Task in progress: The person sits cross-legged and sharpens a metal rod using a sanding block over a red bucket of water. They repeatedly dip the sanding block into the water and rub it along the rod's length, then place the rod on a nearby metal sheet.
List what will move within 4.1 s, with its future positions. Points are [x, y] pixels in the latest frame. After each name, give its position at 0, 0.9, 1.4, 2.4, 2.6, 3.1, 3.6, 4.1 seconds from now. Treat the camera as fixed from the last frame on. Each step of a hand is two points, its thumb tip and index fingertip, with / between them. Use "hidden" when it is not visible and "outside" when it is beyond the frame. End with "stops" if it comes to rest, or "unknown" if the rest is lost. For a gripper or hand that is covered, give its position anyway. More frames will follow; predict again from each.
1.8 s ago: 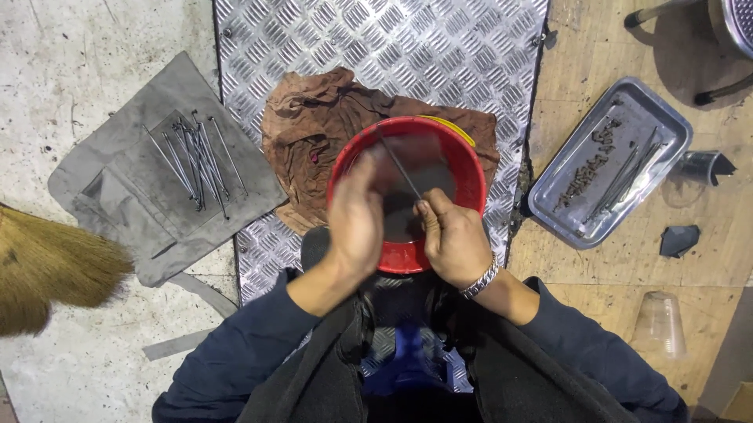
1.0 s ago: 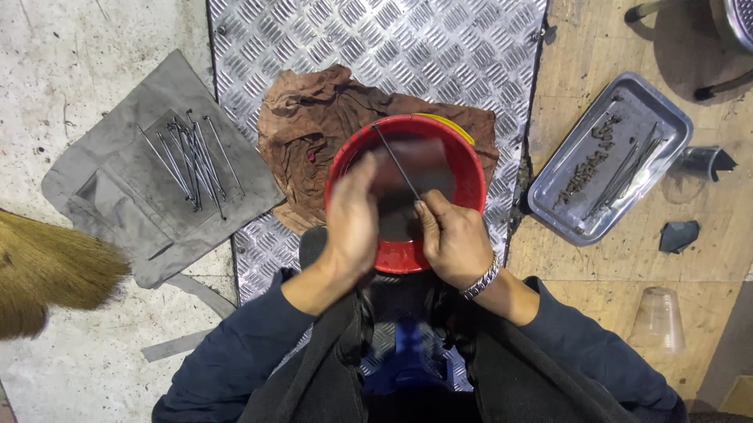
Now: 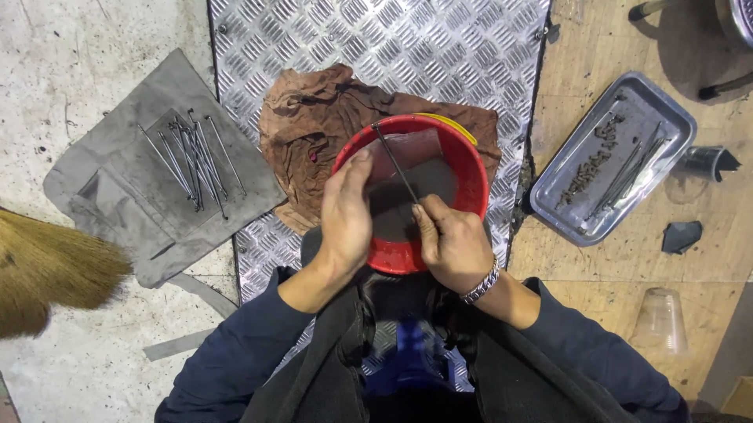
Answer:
thin metal spoke rod: [404, 177] [406, 179] [396, 210] [405, 209] [396, 202] stops
folded dark sandpaper: [400, 154] [357, 189] [365, 193] [384, 197] [367, 184] [362, 171] [358, 165] [357, 167]
left hand: [371, 154]/[402, 148] [375, 191]/[354, 169] [391, 192]/[380, 197] [403, 196]/[391, 215] [392, 177]/[381, 199] [383, 165]/[374, 192] [377, 159]/[371, 185] [374, 159]/[366, 185]
right hand: [420, 210]/[419, 224] [417, 213]/[410, 211] [410, 223]/[403, 229] [414, 218]/[411, 224] [414, 218]/[409, 224] [415, 219]/[411, 222] [417, 216]/[411, 224] [422, 215]/[415, 233]

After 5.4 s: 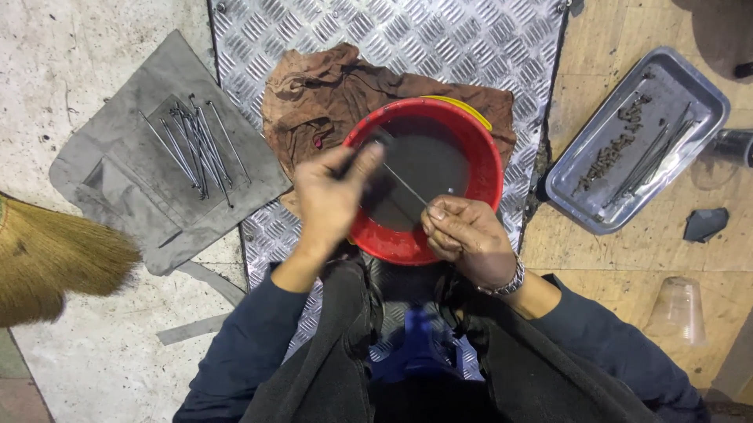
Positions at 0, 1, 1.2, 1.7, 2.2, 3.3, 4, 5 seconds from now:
thin metal spoke rod: [408, 187] [411, 193] [416, 201] [419, 202] [415, 195] [417, 193] [417, 196] [403, 189]
folded dark sandpaper: [367, 156] [386, 177] [399, 184] [403, 187] [416, 216] [377, 171] [380, 176] [412, 202]
left hand: [384, 148]/[379, 172] [408, 167]/[397, 190] [423, 185]/[412, 203] [427, 183]/[417, 203] [434, 216]/[421, 223] [402, 167]/[395, 179] [401, 169]/[395, 187] [430, 200]/[423, 212]

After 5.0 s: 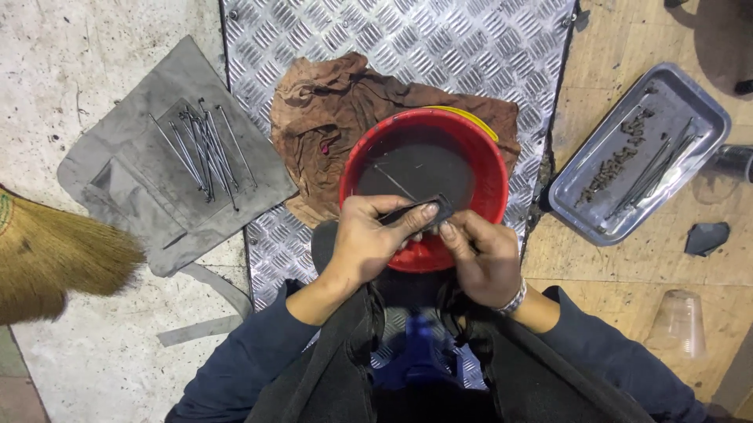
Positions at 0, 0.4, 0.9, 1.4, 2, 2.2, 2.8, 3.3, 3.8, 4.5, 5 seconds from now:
thin metal spoke rod: [411, 196] [429, 214] [428, 212] [422, 203] [422, 209] [414, 199] [426, 204] [433, 187] [440, 188] [450, 190] [445, 211]
folded dark sandpaper: [419, 209] [400, 205] [403, 199] [388, 184] [395, 189] [375, 167] [396, 191] [386, 155] [380, 169] [371, 189] [413, 202]
left hand: [437, 207]/[429, 219] [427, 198]/[419, 211] [427, 196]/[418, 210] [414, 176]/[406, 197] [414, 188]/[405, 204] [393, 165]/[390, 184] [423, 184]/[414, 203] [386, 162]/[382, 161] [396, 186]/[395, 194] [384, 186]/[379, 186] [442, 194]/[432, 207]
right hand: [447, 224]/[439, 230] [440, 225]/[430, 231] [442, 223]/[434, 231] [442, 224]/[435, 232] [444, 227]/[436, 231] [440, 216]/[429, 235] [446, 217]/[438, 234] [448, 210]/[449, 219] [431, 203]/[437, 199] [469, 206]/[457, 226] [452, 218]/[447, 229]

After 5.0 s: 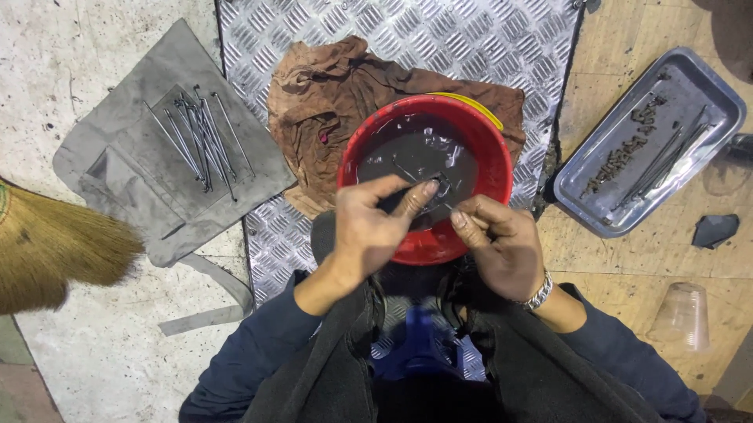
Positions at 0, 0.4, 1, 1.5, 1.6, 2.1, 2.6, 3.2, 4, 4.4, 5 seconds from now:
folded dark sandpaper: [412, 194] [394, 166] [399, 186] [398, 180] [419, 198] [404, 190] [421, 206] [399, 192] [403, 203] [391, 203] [390, 192]
left hand: [441, 185]/[431, 199] [416, 160]/[411, 164] [425, 184]/[412, 168] [423, 174]/[414, 191] [438, 194]/[431, 205] [426, 182]/[419, 196] [439, 194]/[427, 225] [412, 171]/[416, 204] [418, 190]/[420, 220] [403, 195]/[407, 194] [408, 181]/[407, 206]
right hand: [452, 210]/[446, 222] [454, 215]/[449, 223] [451, 225]/[448, 230] [454, 217]/[449, 226] [453, 220]/[447, 227] [452, 220]/[451, 229] [455, 226]/[454, 231] [455, 226]/[454, 232] [456, 225]/[456, 231] [463, 225]/[461, 227] [454, 227]/[452, 233]

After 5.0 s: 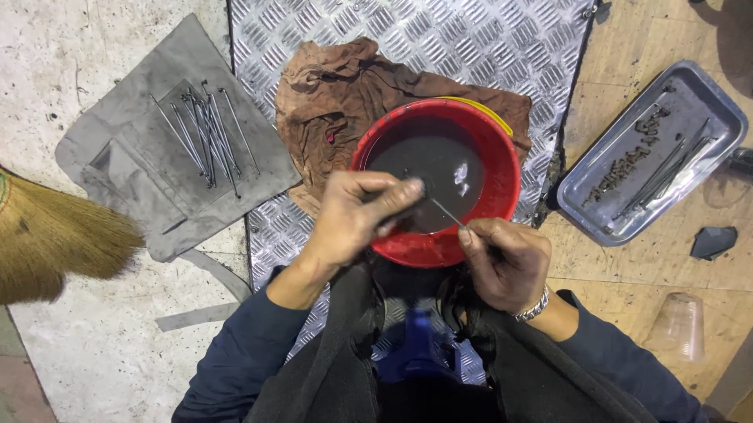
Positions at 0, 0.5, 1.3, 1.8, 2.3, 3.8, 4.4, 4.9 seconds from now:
thin metal spoke rod: [445, 210] [446, 222] [441, 217] [457, 227] hidden hidden [426, 218] [436, 208]
folded dark sandpaper: [400, 194] [417, 212] [405, 203] [433, 226] [433, 211] [437, 203] [426, 185] [426, 194]
left hand: [418, 183]/[416, 208] [430, 203]/[425, 223] [417, 191]/[414, 188] [442, 213]/[430, 218] [452, 202]/[441, 216] [442, 186]/[424, 198] [423, 171]/[411, 202] [422, 180]/[428, 180]
right hand: [461, 230]/[459, 236] [458, 241]/[457, 243] [454, 228]/[450, 225] [444, 221]/[437, 223] [443, 220]/[440, 221] [437, 216]/[430, 234] [427, 219]/[424, 222] [438, 211]/[433, 218]

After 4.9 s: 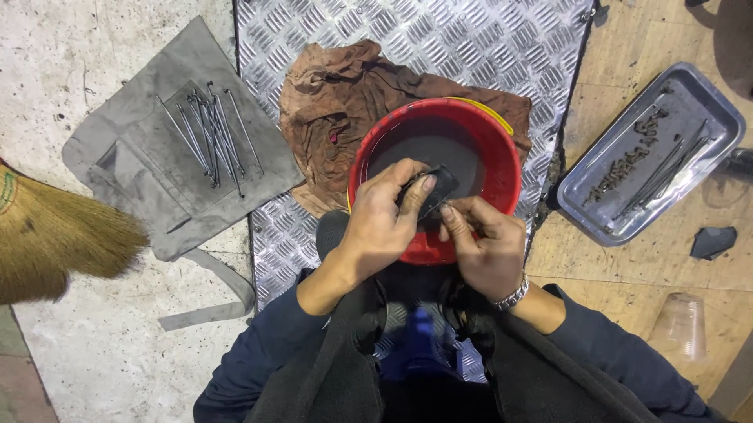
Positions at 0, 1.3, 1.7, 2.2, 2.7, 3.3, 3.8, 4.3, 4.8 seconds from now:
folded dark sandpaper: [432, 190] [438, 188] [456, 206] [440, 194] [425, 200] [431, 188] [432, 201] [415, 188] [411, 172]
left hand: [428, 176]/[433, 177] [443, 176]/[426, 199] [458, 197]/[445, 176] [443, 182]/[436, 178] [447, 186]/[437, 175] [436, 179]/[431, 180] [434, 193]/[424, 191] [423, 173]/[421, 198] [414, 165]/[427, 198]
right hand: [443, 207]/[438, 214] [432, 219]/[431, 227] [464, 208]/[451, 219] [450, 211]/[447, 220] [447, 210]/[448, 217] [437, 213]/[429, 221] [440, 208]/[432, 227] [441, 216]/[439, 211] [442, 217]/[437, 219]

